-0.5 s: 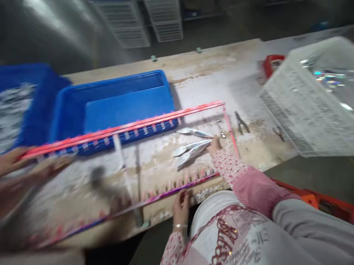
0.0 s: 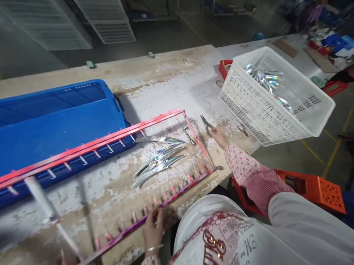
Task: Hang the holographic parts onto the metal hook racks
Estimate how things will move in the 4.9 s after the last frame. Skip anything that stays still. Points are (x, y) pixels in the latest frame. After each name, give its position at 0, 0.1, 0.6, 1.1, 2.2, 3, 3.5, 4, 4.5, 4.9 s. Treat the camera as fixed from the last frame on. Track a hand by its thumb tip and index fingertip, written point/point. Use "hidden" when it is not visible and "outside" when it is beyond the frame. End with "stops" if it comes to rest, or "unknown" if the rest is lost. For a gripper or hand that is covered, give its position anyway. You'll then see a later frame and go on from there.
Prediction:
dark needle-nose pliers: (207, 125) (207, 125) (212, 132) (214, 158) (207, 162) (195, 160) (187, 167) (190, 173) (180, 167) (171, 178)
left hand: (162, 211)/(160, 207) (166, 210)/(163, 207) (198, 176)/(197, 173) (189, 180)/(187, 176) (193, 176)/(194, 173) (178, 189)/(175, 186) (177, 187)/(176, 187) (177, 187)/(177, 187) (169, 193)/(166, 190) (160, 200)/(160, 199)
right hand: (208, 134)/(209, 134) (210, 134)/(212, 132) (214, 136)/(215, 136) (223, 167)/(215, 167) (217, 165)/(219, 163) (205, 159)/(206, 159) (199, 162)/(198, 163) (199, 176)/(202, 173) (188, 170)/(190, 168) (183, 173)/(184, 173)

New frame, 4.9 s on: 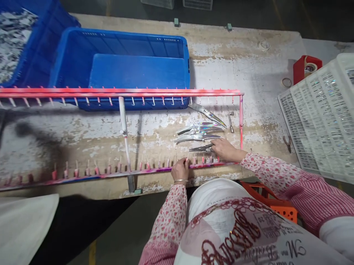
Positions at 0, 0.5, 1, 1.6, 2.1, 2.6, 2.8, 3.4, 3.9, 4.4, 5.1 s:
dark needle-nose pliers: (204, 149) (204, 151) (196, 153) (186, 151) (185, 150) (186, 161) (190, 148) (168, 151) (164, 149) (167, 155) (169, 153)
left hand: (187, 160)/(186, 159) (188, 160)/(187, 160) (184, 161)/(183, 159) (171, 162)/(171, 162) (171, 163)/(170, 164) (170, 163)/(170, 165) (172, 162)/(171, 164) (151, 166)/(151, 163) stops
right hand: (215, 150)/(215, 150) (213, 155)/(214, 155) (201, 161)/(204, 161) (198, 155)/(199, 154) (196, 150)/(197, 151) (194, 166)/(200, 165) (195, 155)/(199, 155) (179, 154)/(182, 154) (172, 148)/(176, 148) (177, 156)/(180, 156) (179, 155)/(181, 155)

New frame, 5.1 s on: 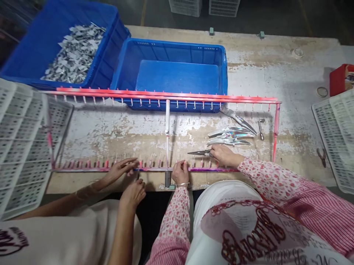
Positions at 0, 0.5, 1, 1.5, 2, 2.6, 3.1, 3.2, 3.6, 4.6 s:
dark needle-nose pliers: (203, 152) (223, 147) (263, 148) (296, 148) stops
curved holographic part: (229, 141) (229, 141) (229, 141) (228, 140) (247, 138) (249, 150) (251, 150) (252, 148) (250, 143) (258, 133)
left hand: (185, 162)/(185, 162) (186, 160)/(180, 156) (221, 143)/(223, 137) (222, 142)/(223, 139) (246, 133)/(243, 132) (251, 147)/(251, 148) (258, 149)/(251, 147) (261, 148)/(252, 145) (262, 147)/(250, 144) (267, 137)/(260, 141)
right hand: (213, 156)/(213, 155) (229, 156)/(228, 153) unknown

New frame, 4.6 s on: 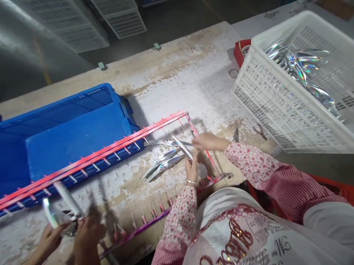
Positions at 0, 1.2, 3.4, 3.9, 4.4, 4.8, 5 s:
curved holographic part: (188, 155) (188, 141) (194, 147) stops
curved holographic part: (166, 166) (166, 166) (156, 205) (167, 196) (171, 167) (173, 155) (173, 154)
left hand: (196, 156)/(195, 159) (106, 218)/(107, 210) (103, 219)/(123, 207) (173, 191)/(173, 185) (180, 174)/(179, 171) (179, 159)/(181, 162) (176, 157)/(179, 161)
right hand: (196, 148)/(196, 145) (186, 121)/(177, 117) (194, 185)/(193, 185) (193, 185)/(193, 185) (191, 177)/(193, 176) (171, 124)/(167, 114) (172, 126)/(168, 116)

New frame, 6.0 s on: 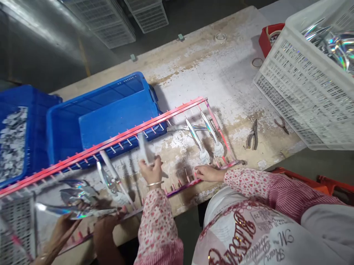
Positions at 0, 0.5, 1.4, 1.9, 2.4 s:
curved holographic part: (145, 151) (167, 180) (168, 168) (179, 144) (179, 143)
left hand: (160, 156)/(152, 157) (175, 177)/(172, 174) (180, 171)/(174, 164) (185, 152)/(186, 155) (185, 150)/(186, 152)
right hand: (197, 175)/(195, 173) (194, 176)/(193, 174) (194, 178)/(193, 176) (178, 114)/(177, 108) (179, 116)/(178, 108)

